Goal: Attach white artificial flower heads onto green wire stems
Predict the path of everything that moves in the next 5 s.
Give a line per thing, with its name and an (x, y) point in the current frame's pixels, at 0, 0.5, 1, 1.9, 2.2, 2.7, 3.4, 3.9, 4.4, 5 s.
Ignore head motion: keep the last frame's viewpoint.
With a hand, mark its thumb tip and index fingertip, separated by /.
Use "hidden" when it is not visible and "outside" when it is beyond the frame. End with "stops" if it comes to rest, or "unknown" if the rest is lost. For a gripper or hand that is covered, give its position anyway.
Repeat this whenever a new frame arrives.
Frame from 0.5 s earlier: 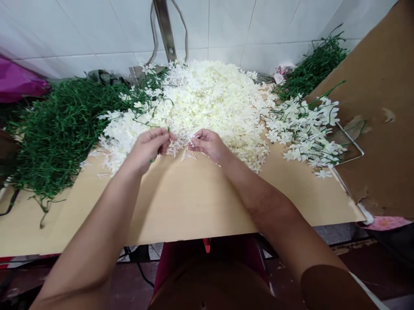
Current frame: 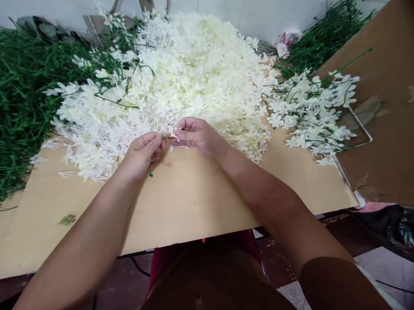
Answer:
green wire stem: (154, 158) (152, 162) (153, 164) (157, 165) (159, 164) (158, 167) (162, 137) (159, 181) (170, 190) (170, 190)
white flower head: (175, 133) (168, 137) (167, 140) (166, 143) (165, 145) (167, 142) (186, 122) (186, 170) (200, 188) (200, 188)
left hand: (171, 136)/(164, 147) (169, 135)/(163, 150) (169, 135)/(162, 150) (169, 138)/(163, 150) (167, 140)/(162, 151) (168, 143)/(166, 153) (156, 144)/(169, 141) (174, 153)/(176, 160) (160, 140)/(160, 138) (150, 135)/(153, 136)
right hand: (169, 134)/(177, 132) (163, 136)/(174, 135) (156, 140)/(173, 139) (156, 141)/(171, 149) (154, 145)/(169, 150) (157, 143)/(171, 150) (177, 117)/(191, 129) (182, 148)/(189, 148) (185, 139)/(181, 142) (188, 116)/(188, 121)

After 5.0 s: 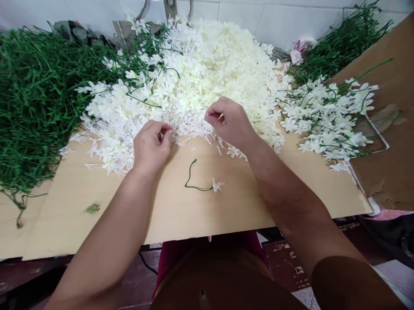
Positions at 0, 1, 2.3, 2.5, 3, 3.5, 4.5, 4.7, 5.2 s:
white flower head: (208, 122) (199, 124) (186, 133) (185, 133) (186, 136) (187, 133) (187, 135) (188, 134) (185, 133)
white flower head: hidden (201, 130) (198, 155) stops
left hand: (169, 133)/(172, 133) (189, 136)/(188, 133) (182, 135)/(179, 132) (183, 134)/(179, 132) (184, 136)/(181, 134) (188, 132)/(181, 131) (192, 136)/(185, 138) (195, 139)/(187, 141) (188, 133)/(182, 140)
right hand: (207, 117)/(208, 121) (201, 113)/(204, 118) (189, 131)/(189, 134) (190, 130)/(191, 136) (188, 133)/(190, 140) (182, 130)/(192, 133) (182, 131)/(191, 134) (183, 130)/(193, 132) (180, 135)/(190, 134)

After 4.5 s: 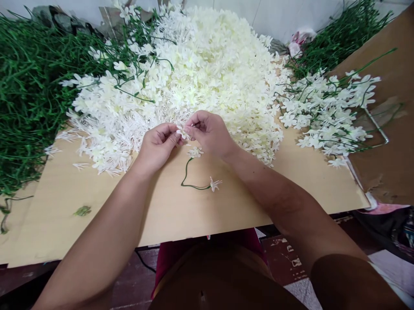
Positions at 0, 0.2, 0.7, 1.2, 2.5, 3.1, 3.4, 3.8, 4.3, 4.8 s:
green wire stem: (184, 184) (184, 184) (184, 184) (184, 184) (180, 180) (172, 161) (171, 159) stops
white flower head: (214, 184) (214, 184) (214, 184) (214, 184) (208, 183) (188, 175) (171, 179) (166, 178) (161, 180) (162, 182)
white flower head: (182, 132) (184, 131) (180, 129) (193, 141) (190, 135) (191, 134) (190, 136) (185, 140) (187, 141) (184, 145)
left hand: (188, 133)/(181, 134) (192, 136)/(183, 138) (184, 129)/(177, 137) (174, 129)/(171, 137) (193, 160)/(190, 161) (184, 142)/(183, 139) (183, 141)/(182, 141) (180, 142)/(180, 145) (180, 144)/(180, 147) (178, 146)/(179, 150)
right hand: (177, 127)/(187, 130) (178, 126)/(189, 128) (175, 131)/(186, 130) (194, 139)/(194, 143) (184, 134)/(192, 132) (186, 136)/(197, 135) (182, 141)/(194, 135) (181, 143)/(190, 140) (179, 145)/(191, 141) (181, 146)/(188, 144)

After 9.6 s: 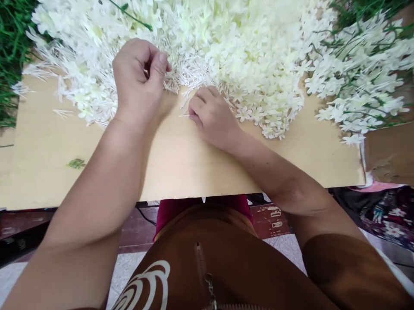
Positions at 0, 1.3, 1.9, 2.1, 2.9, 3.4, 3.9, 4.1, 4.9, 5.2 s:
white flower head: hidden hidden hidden hidden (196, 79) (204, 88) (203, 88) (201, 89) stops
left hand: (165, 55)/(165, 75) (134, 60)/(135, 51) (157, 49)/(161, 44) (184, 49)/(187, 40) (202, 74)/(187, 76) (206, 83)/(200, 81) (207, 89)/(200, 85) (207, 94)/(198, 85) stops
right hand: (194, 110)/(190, 115) (214, 98)/(207, 98) (197, 109)/(194, 113) (194, 107)/(193, 112) (204, 82)/(204, 94) (209, 83)/(205, 94) (208, 78)/(208, 93) (203, 80)/(207, 93) (198, 84)/(208, 96) (200, 83)/(208, 97)

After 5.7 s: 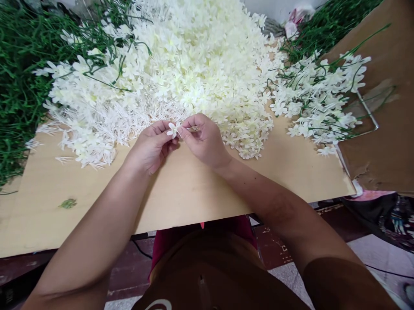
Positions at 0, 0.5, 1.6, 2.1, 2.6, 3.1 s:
white flower head: (174, 129) (176, 129) (179, 130) (178, 128) (181, 131) (182, 128)
left hand: (185, 132)/(173, 129) (192, 130)/(174, 129) (177, 131)/(174, 132) (176, 133)/(173, 131) (183, 131)/(175, 134) (187, 129)/(176, 127)

